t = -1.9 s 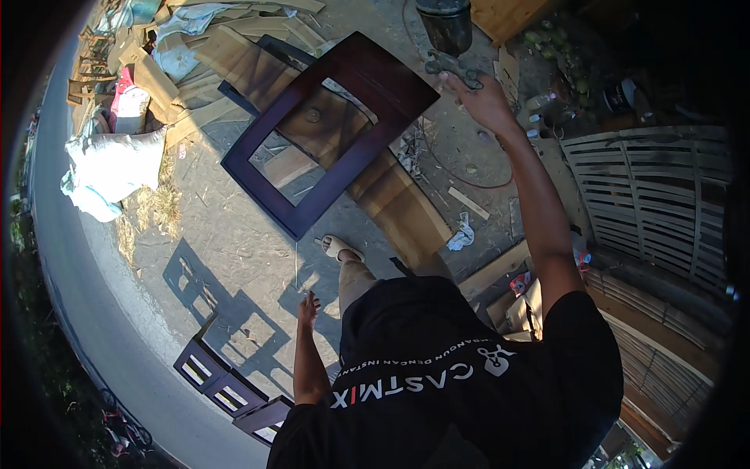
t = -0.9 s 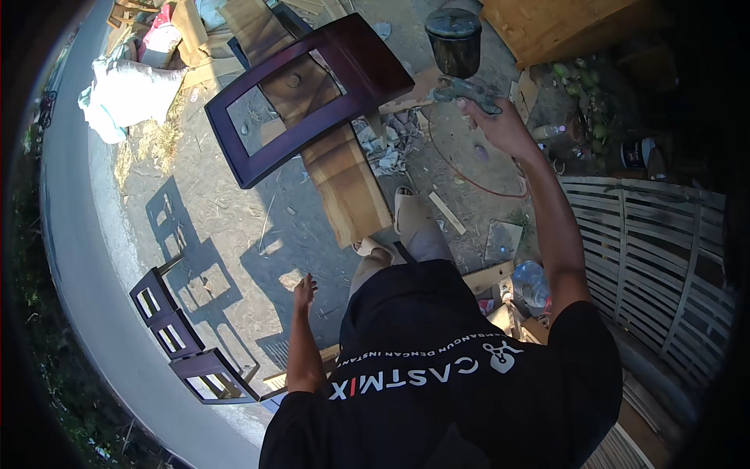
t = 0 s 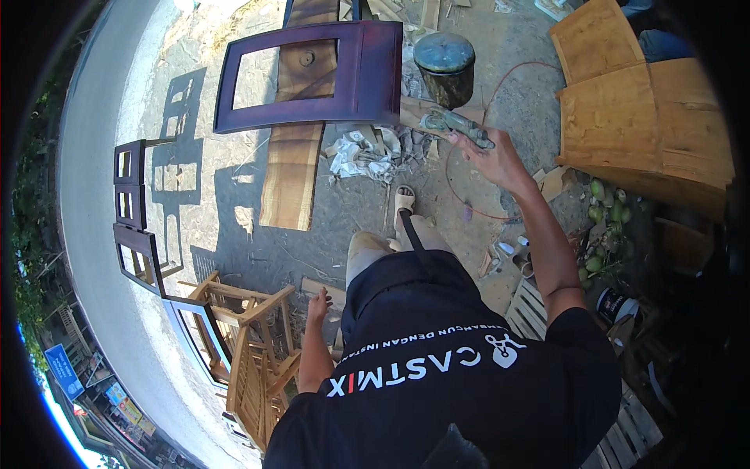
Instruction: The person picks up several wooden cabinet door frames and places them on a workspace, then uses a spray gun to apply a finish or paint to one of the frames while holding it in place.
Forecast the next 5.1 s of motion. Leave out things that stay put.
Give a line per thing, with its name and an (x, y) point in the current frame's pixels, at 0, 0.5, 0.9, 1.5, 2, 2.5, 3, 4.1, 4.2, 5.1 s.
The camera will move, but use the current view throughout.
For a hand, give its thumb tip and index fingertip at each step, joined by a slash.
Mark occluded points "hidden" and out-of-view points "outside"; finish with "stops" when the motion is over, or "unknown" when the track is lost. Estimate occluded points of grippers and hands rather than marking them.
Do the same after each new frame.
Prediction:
spray gun with paint cup: (448, 98) (392, 123) (278, 120) (216, 145) (365, 154) (427, 173) (461, 115) (469, 88) (472, 77) outside
red air hose: (471, 209) (455, 268) (434, 251) (385, 168) (360, 267) (392, 289) (484, 237) (526, 86) (526, 79) (534, 12)
left hand: (323, 286)/(327, 291) (341, 284)/(348, 283) (385, 344)/(395, 347) (360, 322)/(370, 322) (279, 302)/(287, 306) (282, 281)/(287, 285) (311, 282)/(315, 287) (376, 248)/(375, 258) (373, 239)/(373, 249) (435, 172)/(437, 188)
right hand: (454, 138)/(458, 130) (396, 163)/(414, 149) (287, 153)/(313, 131) (231, 176)/(252, 160) (347, 187)/(364, 186) (402, 200)/(413, 199) (457, 143)/(455, 148) (487, 116)/(484, 119) (487, 102)/(482, 106) outside

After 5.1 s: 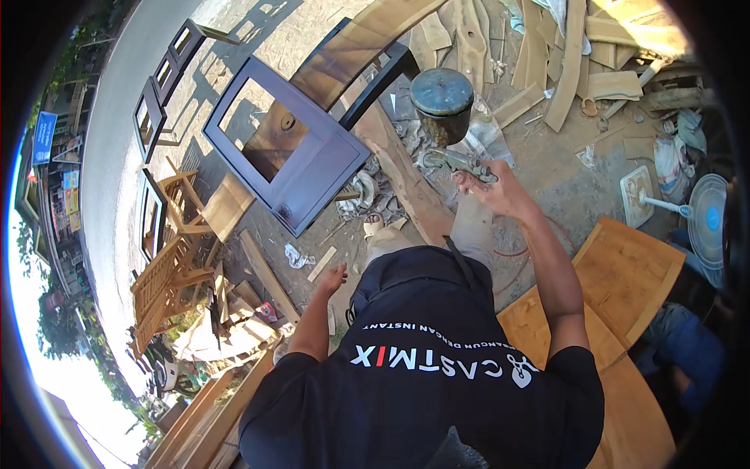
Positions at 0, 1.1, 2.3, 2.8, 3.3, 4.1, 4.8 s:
spray gun with paint cup: (448, 134) (297, 9) (330, 73) (241, 149) (234, 131) (213, 111) (216, 128)
red air hose: (511, 254) (431, 39) outside (382, 34) (375, 36) (350, 41) (349, 56)
left hand: (347, 261)/(347, 268) (438, 264)/(446, 273) (543, 183)/(549, 185) (527, 190)/(532, 187) (514, 201)/(521, 197) (494, 218)/(505, 214) (482, 227)/(493, 223)
right hand: (461, 171)/(457, 171) (298, 19)/(313, 25) (366, 61)/(364, 65) (265, 144)/(274, 136) (256, 134)/(271, 121) (229, 117)/(253, 100) (235, 133)/(252, 121)

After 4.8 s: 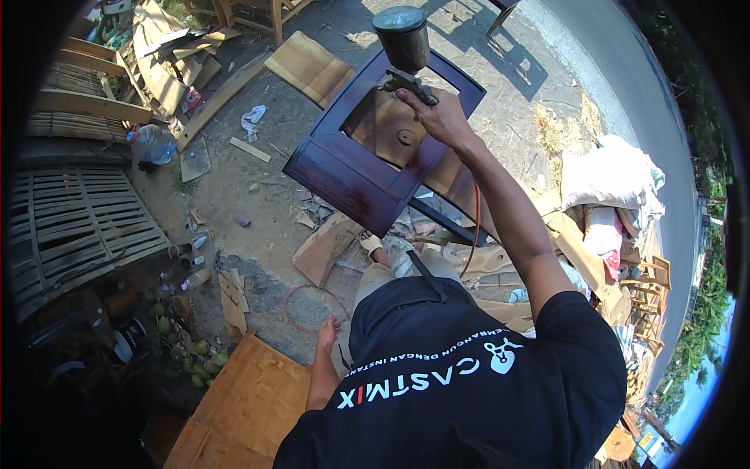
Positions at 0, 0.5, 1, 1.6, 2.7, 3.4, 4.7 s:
spray gun with paint cup: (407, 66) (461, 37) (530, 106) (465, 52) (459, 196) (528, 126) (377, 105)
red air hose: (477, 220) (485, 203) (509, 267) (487, 223) (514, 303) (536, 272) (499, 234)
left hand: (331, 313)/(337, 318) (323, 311)/(329, 316) (323, 300)/(327, 307) (322, 306)/(327, 312) (337, 305)/(339, 312) (364, 328)/(363, 332) (399, 350)/(402, 353)
right hand: (399, 95)/(411, 105) (442, 53)/(455, 76) (510, 117)/(515, 142) (446, 72)/(462, 92) (463, 232)/(461, 225) (520, 149)/(515, 154) (381, 135)/(389, 133)

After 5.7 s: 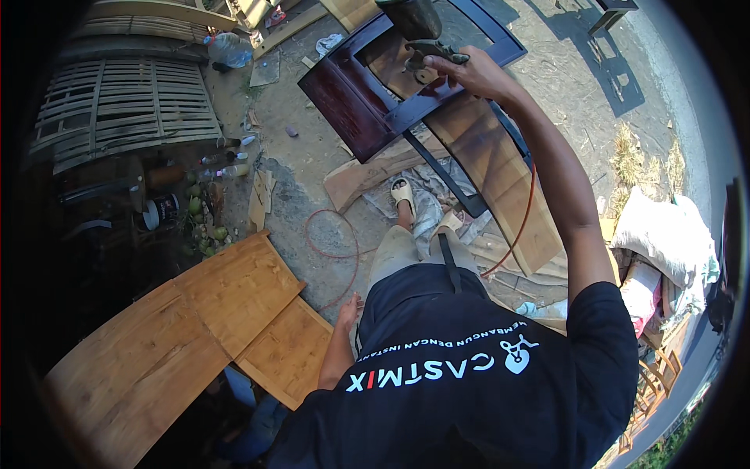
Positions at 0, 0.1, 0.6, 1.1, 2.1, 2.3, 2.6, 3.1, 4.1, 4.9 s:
spray gun with paint cup: (424, 38) (418, 26) (408, 64) (392, 87) (398, 123) (408, 131) (362, 83) (371, 134) (564, 112) (550, 77)
red air hose: (524, 223) (519, 211) (523, 223) (513, 245) (502, 274) (507, 285) (494, 253) (493, 283) (516, 264) (519, 259)
left hand: (356, 291)/(361, 296) (354, 292)/(359, 298) (359, 292)/(365, 297) (364, 285)/(370, 289) (368, 287)/(376, 291) (371, 290)/(376, 294) (367, 291)/(374, 294) (369, 294)/(375, 298) (352, 283)/(353, 290) (358, 283)/(361, 291)
right hand: (425, 63)/(446, 79) (415, 50)/(435, 65) (419, 95)/(437, 100) (405, 122)/(419, 116) (412, 162)/(427, 153) (423, 168)/(435, 160) (369, 118)/(383, 110) (383, 176)/(405, 163) (544, 123)/(536, 135) (527, 92)/(531, 99)

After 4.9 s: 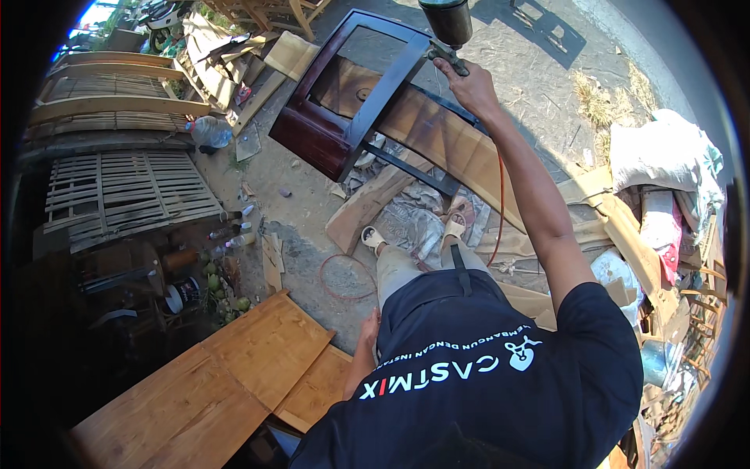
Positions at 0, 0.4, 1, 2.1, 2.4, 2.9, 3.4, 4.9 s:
spray gun with paint cup: (449, 42) (423, 58) (371, 180) (567, 456) outside (533, 467) (530, 421) (552, 16)
red air hose: (502, 211) (475, 232) (343, 301) (480, 386) (540, 399) (557, 378) (590, 332) (607, 144)
left hand: (375, 306)/(382, 315) (353, 301)/(359, 308) (292, 236)/(298, 239) (467, 352)/(468, 345) (555, 346)/(554, 341) (596, 326)/(596, 324) (608, 315)/(609, 312) (589, 233)/(589, 243)
right hand: (433, 62)/(448, 70) (406, 82)/(429, 98) (347, 210)/(358, 210) (543, 461)/(555, 429) outside/(562, 457) (541, 453)/(543, 450) (559, 403)/(558, 392) (564, 35)/(557, 45)

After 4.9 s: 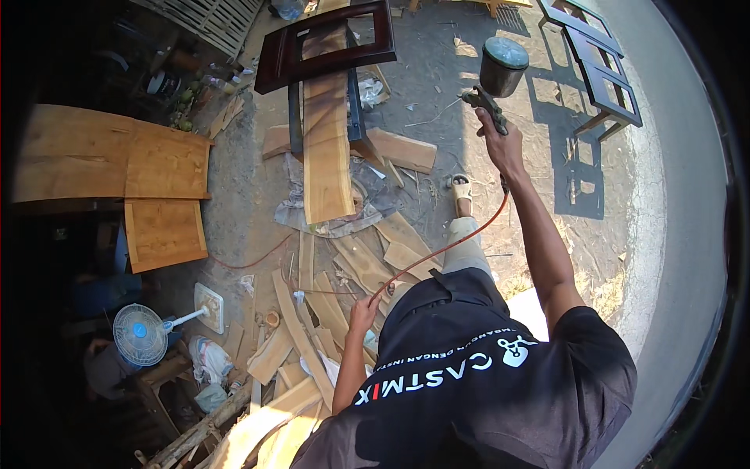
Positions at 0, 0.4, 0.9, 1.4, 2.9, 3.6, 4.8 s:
spray gun with paint cup: (492, 91) outside outside outside outside outside outside
red air hose: (451, 245) (477, 119) (454, 85) (438, 71) (410, 56) (448, 75) (488, 88)
left hand: (380, 297)/(376, 306) (431, 235)/(427, 244) (429, 196)/(427, 207) (399, 169)/(395, 182) (407, 168)/(407, 186) (406, 175)/(400, 193) (454, 172)/(455, 189)
right hand: (478, 110)/(480, 122) outside/(428, 9) outside/(391, 0) outside outside outside (439, 6)/(443, 19)

